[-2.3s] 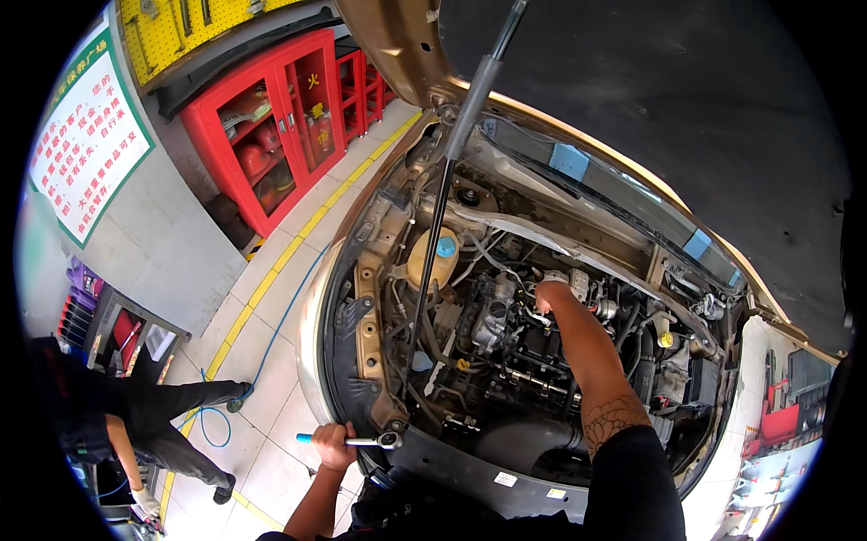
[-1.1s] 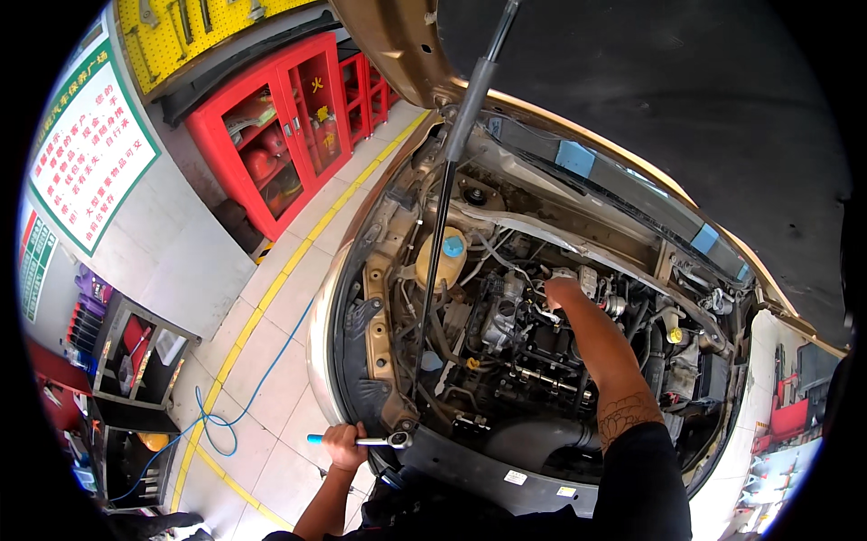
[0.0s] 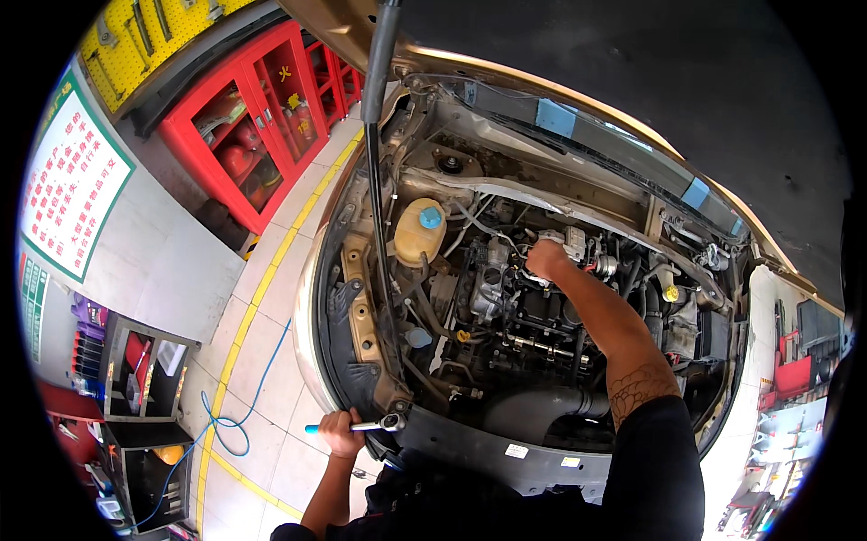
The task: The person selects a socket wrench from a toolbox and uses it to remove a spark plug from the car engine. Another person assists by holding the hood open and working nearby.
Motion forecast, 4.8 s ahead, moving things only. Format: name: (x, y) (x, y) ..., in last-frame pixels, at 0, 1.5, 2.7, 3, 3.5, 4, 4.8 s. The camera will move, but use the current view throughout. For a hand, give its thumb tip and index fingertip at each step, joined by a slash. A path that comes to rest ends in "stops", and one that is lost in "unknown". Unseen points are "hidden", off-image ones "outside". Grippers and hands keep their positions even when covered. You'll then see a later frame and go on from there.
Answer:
ratchet wrench with blue handle: (358, 427) (532, 366) (571, 287) (582, 267) (567, 275) stops
left hand: (352, 411)/(347, 426) (539, 377)/(542, 378) (537, 225)/(539, 244) (546, 232)/(542, 241) (536, 227)/(535, 234) (529, 223)/(535, 233) (529, 217)/(530, 237)
right hand: (543, 266)/(542, 267) (505, 421)/(495, 423) (586, 316)/(592, 316) (607, 286)/(612, 280) (579, 306)/(594, 299) (592, 302)/(594, 292) (592, 274)/(593, 273)

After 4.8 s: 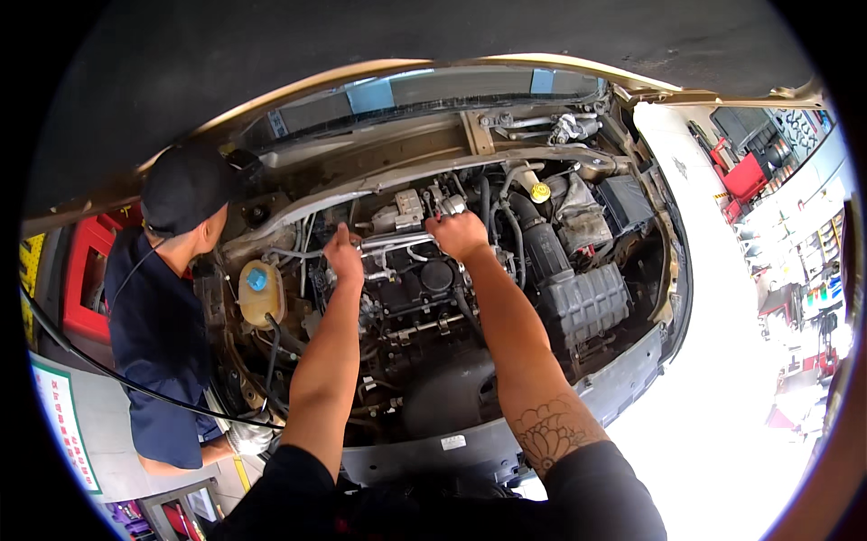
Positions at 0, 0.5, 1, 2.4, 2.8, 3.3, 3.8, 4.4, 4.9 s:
ratchet wrench with blue handle: (406, 239) (408, 231) (413, 224) (397, 287) (411, 251) (409, 253) (377, 255) (403, 259) (408, 252)
left hand: (340, 218)/(354, 235) (343, 223)/(351, 230) (350, 224)/(359, 230) (341, 220)/(351, 231) (344, 216)/(357, 224) (343, 218)/(356, 222) (334, 216)/(350, 225) (346, 222)/(359, 223) (363, 243)/(364, 235)
right hand: (435, 230)/(436, 228) (433, 232)/(440, 226) (425, 218)/(427, 217) (401, 282)/(402, 276) (404, 258)/(405, 255) (399, 254)/(399, 251) (391, 259)/(392, 256) (374, 256)/(385, 255) (356, 237)/(382, 256)

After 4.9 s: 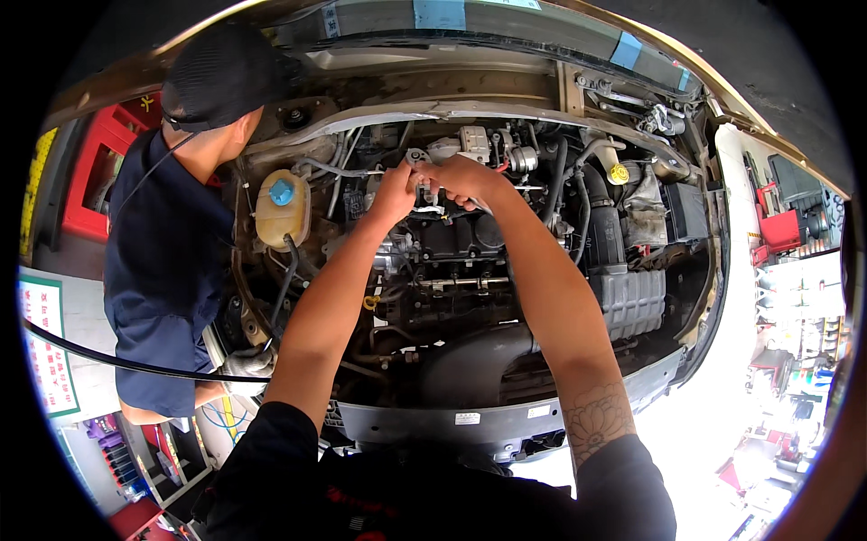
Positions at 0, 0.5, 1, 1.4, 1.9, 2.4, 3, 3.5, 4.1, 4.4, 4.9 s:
ratchet wrench with blue handle: (469, 196) (460, 198) (435, 251) (442, 187) (450, 205) (426, 176) (481, 166) (487, 165) (492, 197) (481, 170) (412, 250)
left hand: (417, 173)/(420, 165) (412, 174)/(411, 163) (417, 180)/(414, 167) (427, 181)/(429, 179) (420, 183)/(424, 169) (414, 177)/(409, 177) (412, 182)/(410, 182) (410, 178)/(408, 178) (410, 181)/(407, 187) (412, 184)/(404, 195) (402, 183)/(402, 176)
right hand: (415, 166)/(439, 195) (406, 152)/(424, 185) (404, 155)/(406, 194) (418, 157)/(433, 168) (410, 162)/(426, 165) (396, 166)/(418, 166) (394, 172)/(417, 159) (390, 170)/(417, 160) (394, 173)/(419, 169) (392, 176)/(417, 166) (398, 201)/(415, 175)

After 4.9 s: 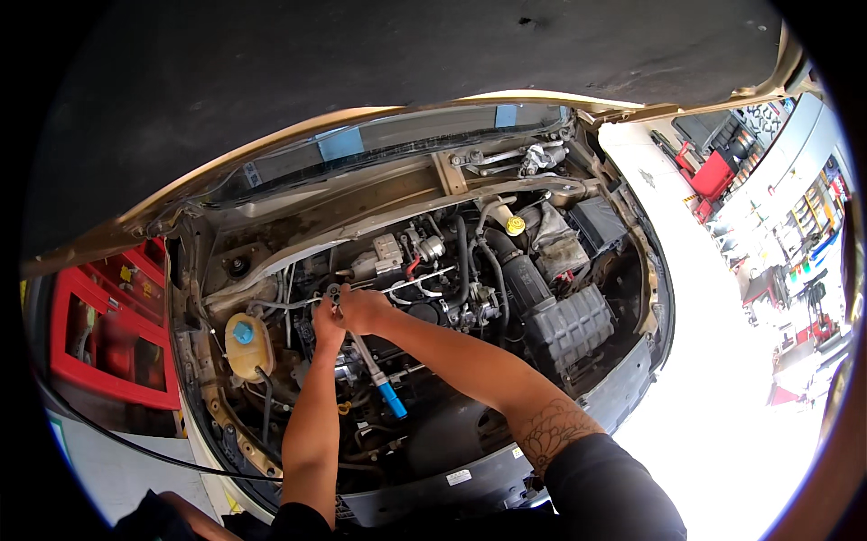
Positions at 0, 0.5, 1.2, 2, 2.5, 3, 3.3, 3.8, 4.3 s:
ratchet wrench with blue handle: (366, 354) (409, 307) (360, 296) (491, 466) (536, 502) (538, 478) (544, 479) (551, 478) (567, 457)
left hand: (342, 302)/(340, 296) (330, 290)/(338, 292) (356, 294)/(353, 283) (345, 296)/(345, 289) (345, 274)/(335, 272) (316, 286)/(316, 272) (312, 283)/(305, 275) (315, 293)/(313, 276) (306, 296)/(309, 279)
right hand: (340, 317)/(348, 292) (354, 304)/(348, 277) (346, 283)/(341, 285) (559, 382)/(544, 375) (594, 470)/(580, 471) (560, 454)/(570, 447) (560, 460)/(571, 448) (559, 458)/(571, 447) (587, 433)/(600, 426)

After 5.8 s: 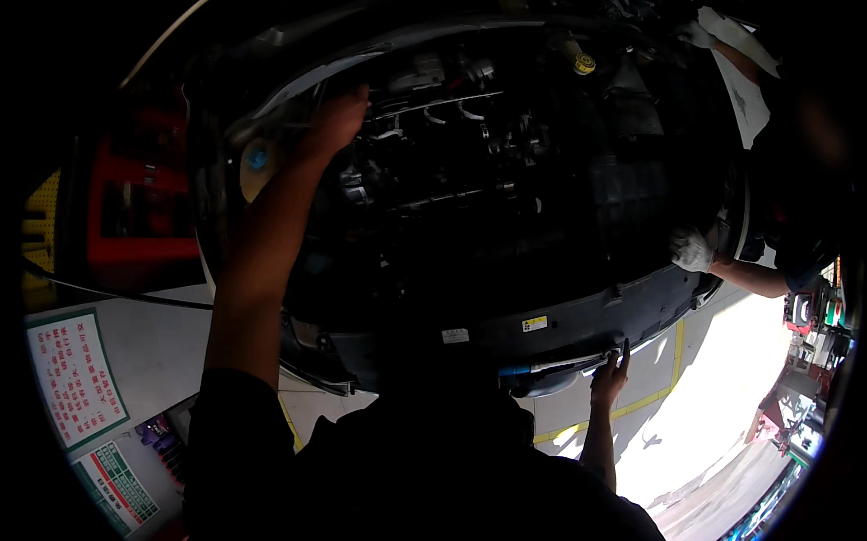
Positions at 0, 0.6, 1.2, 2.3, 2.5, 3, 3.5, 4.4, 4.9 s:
ratchet wrench with blue handle: (558, 364) (526, 360) stops
left hand: (363, 104)/(363, 94) (369, 99)/(367, 92) (369, 115)/(374, 111) (377, 121)/(371, 100) (381, 120)/(378, 100) (376, 125)/(370, 104) (380, 115)/(370, 101) (379, 118)/(370, 114) (367, 122)/(365, 118)
right hand: (616, 354)/(627, 343) (597, 198)/(605, 179) (353, 109)/(380, 115) (372, 116)/(378, 111) (372, 114)/(374, 104) (364, 118)/(366, 107) (374, 126)/(374, 112) (367, 108)/(371, 107) (353, 118)/(348, 103)

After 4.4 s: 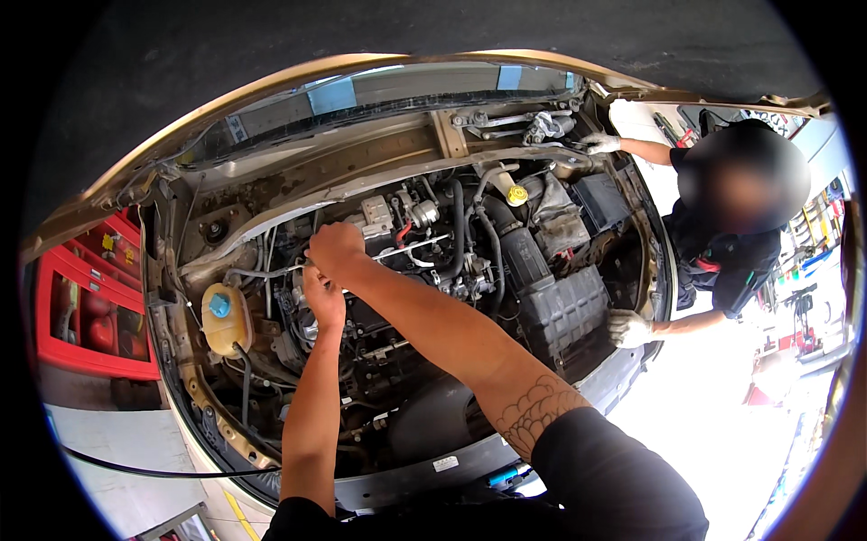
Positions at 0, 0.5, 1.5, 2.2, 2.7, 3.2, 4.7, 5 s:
right hand: (327, 262)/(329, 260) (315, 272)/(308, 257) (330, 276)/(329, 262) (324, 274)/(325, 265) (317, 274)/(317, 268) (305, 268)/(307, 265) (320, 276)/(322, 266) (307, 267)/(314, 260)

